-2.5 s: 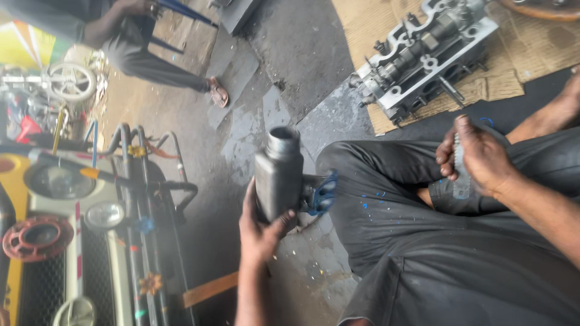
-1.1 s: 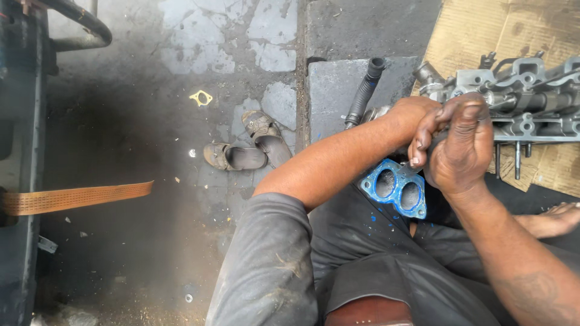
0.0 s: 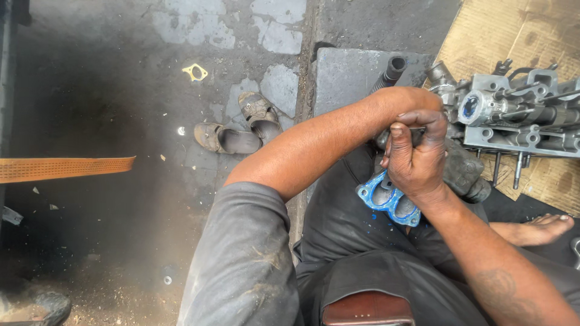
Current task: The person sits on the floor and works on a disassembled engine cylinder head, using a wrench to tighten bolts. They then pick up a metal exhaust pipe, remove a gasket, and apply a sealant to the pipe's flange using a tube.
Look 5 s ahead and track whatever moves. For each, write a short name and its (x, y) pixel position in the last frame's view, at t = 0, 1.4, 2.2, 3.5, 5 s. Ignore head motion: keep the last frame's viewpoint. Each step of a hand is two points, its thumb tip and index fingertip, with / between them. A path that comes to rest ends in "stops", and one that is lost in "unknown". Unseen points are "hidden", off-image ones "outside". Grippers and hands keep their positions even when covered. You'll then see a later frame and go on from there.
metal manifold pipe with blue flange and black hose: (444, 163) (414, 152) (420, 156) (422, 141) (374, 148)
flat metal scraper blade: (403, 149) (427, 168) (410, 180) (411, 184) (310, 155)
left hand: (428, 127)/(423, 126) (436, 147)/(431, 123) (432, 153)/(430, 125) (432, 146)/(417, 116) (322, 154)/(330, 151)
right hand: (396, 126)/(408, 118) (446, 142)/(448, 145) (441, 144)/(449, 145) (399, 164)/(410, 160) (371, 171)/(392, 117)

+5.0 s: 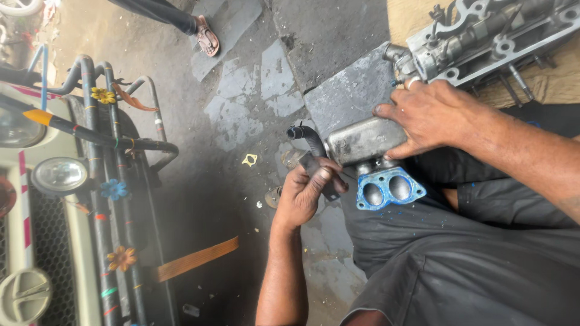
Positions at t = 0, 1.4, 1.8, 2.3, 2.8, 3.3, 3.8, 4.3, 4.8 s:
metal manifold pipe with blue flange and black hose: (381, 139) (397, 139) (399, 136) (404, 140) (406, 139) (409, 140) (419, 154) (444, 135) (450, 127)
flat metal scraper blade: (318, 175) (322, 190) (335, 189) (310, 190) (337, 206) (343, 207) (386, 209) (454, 212) (455, 199)
left hand: (325, 169)/(333, 163) (298, 184)/(321, 182) (297, 179)/(322, 179) (332, 182)/(326, 181) (359, 201)/(353, 198) (351, 196)/(349, 197) (318, 187)/(332, 191) (480, 198)/(443, 202) (476, 181)/(451, 193)
right hand: (389, 159)/(380, 106) (333, 170)/(357, 129) (337, 169)/(363, 130) (342, 165)/(369, 126) (341, 170)/(365, 130) (344, 171)/(367, 131) (379, 151)/(384, 109) (403, 132)/(406, 88) (413, 125)/(417, 83)

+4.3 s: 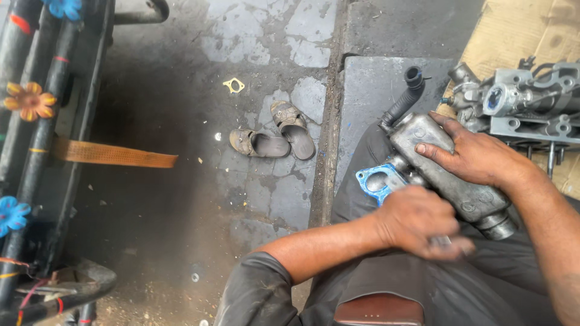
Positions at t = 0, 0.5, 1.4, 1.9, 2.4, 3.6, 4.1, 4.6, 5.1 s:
metal manifold pipe with blue flange and black hose: (446, 172) (455, 168) (453, 166) (454, 169) (447, 192) (384, 219) (377, 219) stops
flat metal scraper blade: (437, 240) (446, 230) (450, 224) (444, 210) hidden (388, 83) (382, 86) (373, 93) (388, 100)
left hand: (467, 239)/(432, 228) (475, 224)/(445, 224) (475, 208)/(448, 210) (472, 204)/(455, 200) (329, 105)/(354, 118) (404, 77)/(395, 78) (397, 77)/(388, 76) (384, 84)/(375, 81) (398, 86)/(390, 84)
right hand: (420, 150)/(439, 114) (431, 149)/(449, 116) (439, 152)/(464, 120) (447, 162)/(469, 130) (448, 169)/(475, 144) (396, 222)/(398, 216) (390, 225)/(389, 213) (387, 225)/(391, 207) (388, 224)/(390, 206)

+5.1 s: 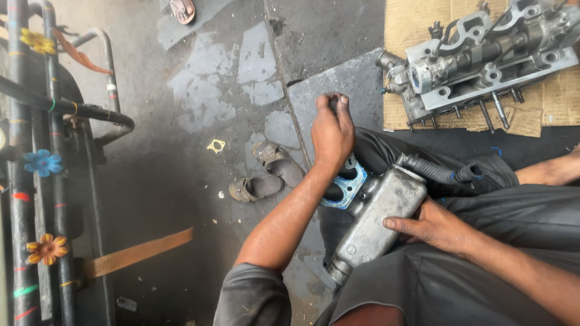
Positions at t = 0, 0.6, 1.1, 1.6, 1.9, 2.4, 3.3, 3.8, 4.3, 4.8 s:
flat metal scraper blade: (335, 109) (329, 96) (328, 98) (324, 99) (325, 96) (330, 111) (324, 114) (318, 114) (327, 116) (327, 114)
left hand: (337, 95)/(331, 94) (332, 87)/(325, 85) (331, 88)/(324, 86) (332, 93)/(327, 91) (340, 93)/(335, 91) (345, 101)/(340, 99) (336, 103)/(333, 104) (335, 105)/(332, 108) (335, 104)/(330, 105) (339, 102)/(333, 103)

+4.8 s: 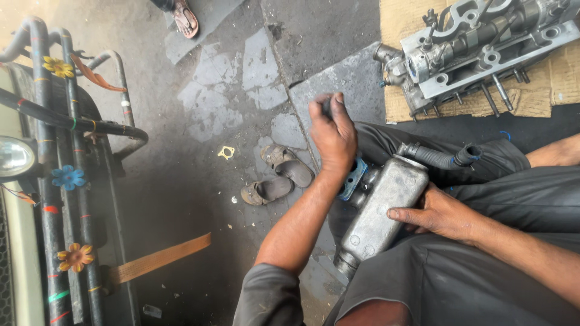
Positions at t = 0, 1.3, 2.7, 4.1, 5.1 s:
metal manifold pipe with blue flange and black hose: (383, 208) (379, 211) (374, 218) stops
left hand: (339, 98)/(334, 99) (334, 80)/(354, 87) (322, 84)/(332, 97) (343, 103)/(338, 109) (338, 91)/(333, 99)
right hand: (388, 210)/(403, 183) (389, 228)/(401, 200) (363, 219)/(355, 166) (364, 217)/(360, 158) (368, 217)/(365, 156)

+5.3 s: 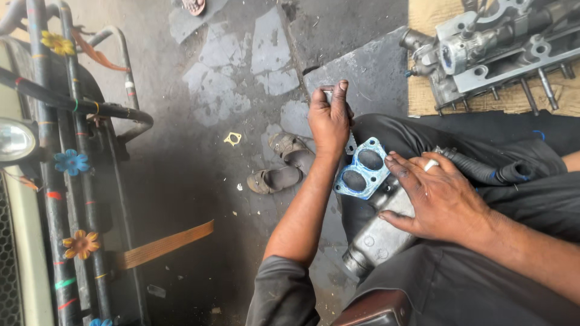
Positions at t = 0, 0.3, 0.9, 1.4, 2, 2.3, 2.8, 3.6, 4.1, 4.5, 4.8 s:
metal manifold pipe with blue flange and black hose: (391, 221) (390, 218) (391, 219) (390, 221) (391, 221) (392, 220) (406, 212) (420, 216) stops
flat metal scraper blade: (343, 122) (349, 132) (335, 112) (322, 113) (335, 120) (363, 121) (410, 122) (442, 107) (452, 104) (442, 128) (448, 117)
left hand: (341, 81)/(340, 90) (346, 85)/(348, 91) (340, 92)/(342, 98) (331, 99)/(334, 104) (337, 100)/(337, 108) (351, 94)/(354, 106) (362, 137)/(359, 111) (420, 195)/(377, 156) (423, 197)/(381, 153) (424, 198)/(381, 149) (423, 196)/(381, 148)
right hand: (384, 215)/(388, 153) (385, 216)/(386, 152) (384, 212)/(388, 151) (383, 213)/(388, 154) (383, 213)/(389, 153) (385, 211)/(390, 152) (390, 130)/(392, 125) (427, 120)/(429, 112) (432, 116)/(432, 110) (429, 129)/(431, 119) (435, 120)/(440, 108)

